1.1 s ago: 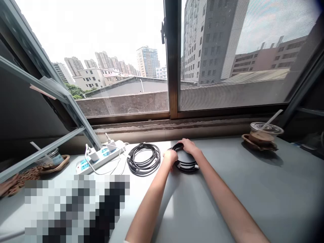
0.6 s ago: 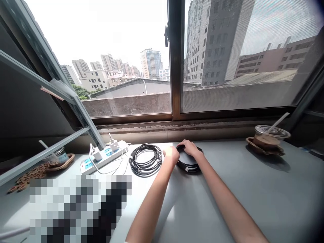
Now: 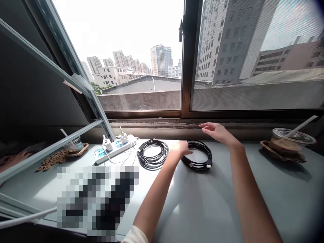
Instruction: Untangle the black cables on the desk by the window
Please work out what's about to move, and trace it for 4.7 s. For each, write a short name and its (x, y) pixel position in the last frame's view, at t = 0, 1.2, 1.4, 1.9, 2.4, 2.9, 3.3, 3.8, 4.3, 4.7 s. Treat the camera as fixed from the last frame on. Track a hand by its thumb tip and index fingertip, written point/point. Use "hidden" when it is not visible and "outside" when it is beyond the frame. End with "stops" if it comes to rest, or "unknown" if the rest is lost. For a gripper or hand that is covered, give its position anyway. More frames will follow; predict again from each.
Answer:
black HDMI cable: (153, 153) (154, 153) (154, 154) (153, 151) (152, 147) (158, 131) (156, 129) (156, 127) (160, 122) (172, 115)
left hand: (193, 154)/(188, 153) (165, 148)/(161, 150) (165, 147)/(161, 150) unknown
right hand: (202, 130)/(199, 128) (200, 144)/(209, 136) (204, 141)/(210, 133) (204, 142)/(205, 137) (199, 142)/(200, 138) (173, 143)/(178, 137) (177, 143)/(177, 135) (177, 130)/(175, 118) (170, 126)/(168, 135) (225, 100)/(217, 107)

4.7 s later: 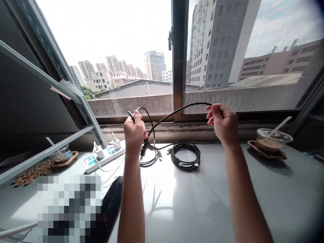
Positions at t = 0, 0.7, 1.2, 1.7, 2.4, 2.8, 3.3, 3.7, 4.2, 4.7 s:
black HDMI cable: (162, 121) (174, 128) (178, 139) (175, 134) (176, 134) (175, 118) (179, 132) (184, 122) (207, 116) (229, 125)
left hand: (139, 109)/(142, 120) (173, 124)/(177, 127) (131, 111)/(137, 115) (121, 106)/(127, 120) (138, 108)/(142, 121) (124, 104)/(135, 118) (123, 108)/(132, 130) (137, 104)/(146, 138) (194, 136)/(173, 157) (210, 138)/(199, 144)
right hand: (212, 105)/(206, 112) (215, 105)/(206, 107) (253, 106)/(245, 111) (214, 106)/(215, 108) (240, 95)/(225, 98) (232, 107)/(232, 96) (234, 115)/(252, 115) (193, 118)/(188, 121) (220, 107)/(212, 104) (249, 95)/(235, 115)

